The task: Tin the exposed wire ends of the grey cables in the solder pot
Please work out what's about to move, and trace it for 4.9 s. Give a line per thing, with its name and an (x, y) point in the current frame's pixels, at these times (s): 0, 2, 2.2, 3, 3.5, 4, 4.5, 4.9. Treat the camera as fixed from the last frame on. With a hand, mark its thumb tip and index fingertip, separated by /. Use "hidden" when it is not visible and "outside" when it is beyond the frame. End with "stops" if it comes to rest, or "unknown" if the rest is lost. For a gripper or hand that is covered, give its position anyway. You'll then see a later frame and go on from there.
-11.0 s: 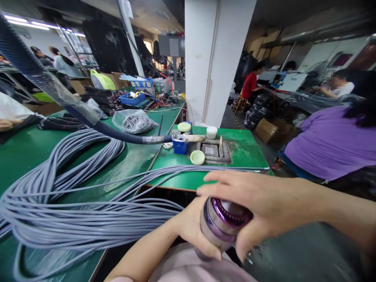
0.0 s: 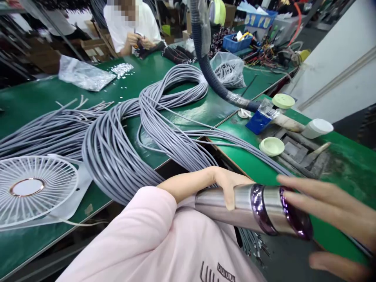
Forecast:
grey cable with stripped end: hidden hidden hidden hidden hidden hidden (279, 187) (262, 197)
right hand: (297, 239)/(281, 193) (219, 179)/(210, 186) (218, 180)/(211, 188) (217, 180)/(210, 187) (221, 190)/(218, 199) (229, 190)/(225, 186) (351, 213)/(333, 194) (260, 208)/(252, 201)

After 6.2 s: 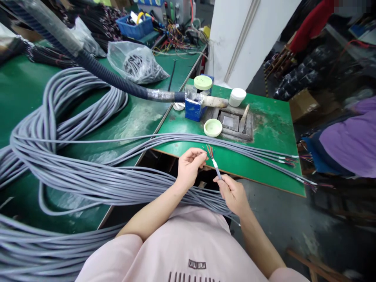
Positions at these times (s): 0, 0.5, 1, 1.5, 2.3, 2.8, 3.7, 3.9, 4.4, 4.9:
grey cable with stripped end: (219, 175) (218, 174) (233, 187) (234, 187) (234, 160) (234, 158) (245, 152) stops
left hand: (206, 154)/(205, 155) (207, 151)/(205, 153) (221, 165)/(218, 166) (219, 162)/(215, 162) (214, 158)/(214, 155) (212, 160)/(213, 159) stops
right hand: (219, 180)/(213, 183) (218, 180)/(213, 183) (222, 167)/(220, 175) (221, 162)/(218, 161) (222, 127)/(226, 135) (214, 126)/(215, 130) (237, 118)/(238, 121) stops

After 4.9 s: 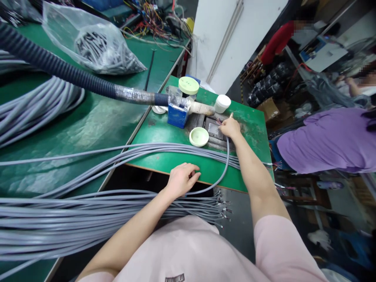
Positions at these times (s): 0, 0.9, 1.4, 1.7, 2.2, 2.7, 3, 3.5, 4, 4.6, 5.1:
grey cable with stripped end: (227, 161) (237, 163) (224, 187) (225, 182) (224, 203) (225, 213) (219, 208) (220, 209) (218, 208) (248, 202) (244, 161)
left hand: (199, 173)/(199, 171) (195, 171)/(194, 170) (213, 169)/(210, 164) (216, 174)/(216, 173) (225, 182)/(223, 181) (226, 199)/(225, 195) (222, 195)/(217, 192) (223, 196)/(219, 193) (221, 192)/(215, 195) (212, 184)/(214, 175) (200, 265)/(220, 255)
right hand: (221, 127)/(221, 128) (226, 141)/(233, 149) (214, 163)/(216, 174) (220, 177)/(213, 169) (223, 188)/(217, 173) (229, 178)/(225, 185) (248, 172)/(242, 178) (237, 167)/(233, 176) (221, 169)/(217, 175) (226, 169)/(220, 161) (211, 128)/(207, 129)

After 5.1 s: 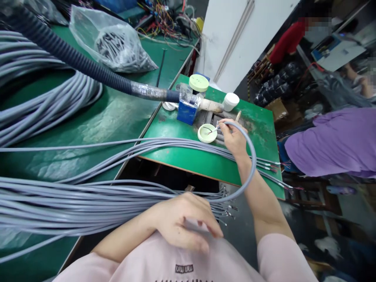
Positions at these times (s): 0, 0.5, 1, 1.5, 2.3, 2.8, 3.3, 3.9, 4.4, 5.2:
grey cable with stripped end: (254, 157) (245, 156) (247, 155) (242, 151) (237, 146) (243, 191) (235, 213) (235, 215) (233, 220) hidden
left hand: (212, 247)/(231, 240) (214, 200)/(222, 192) (212, 193)/(217, 183) (210, 193)/(217, 184) (211, 194)/(216, 185) (221, 183)/(226, 180) (226, 183)/(225, 191) (225, 184)/(223, 192) (228, 179)/(228, 191) (231, 163)/(227, 161)

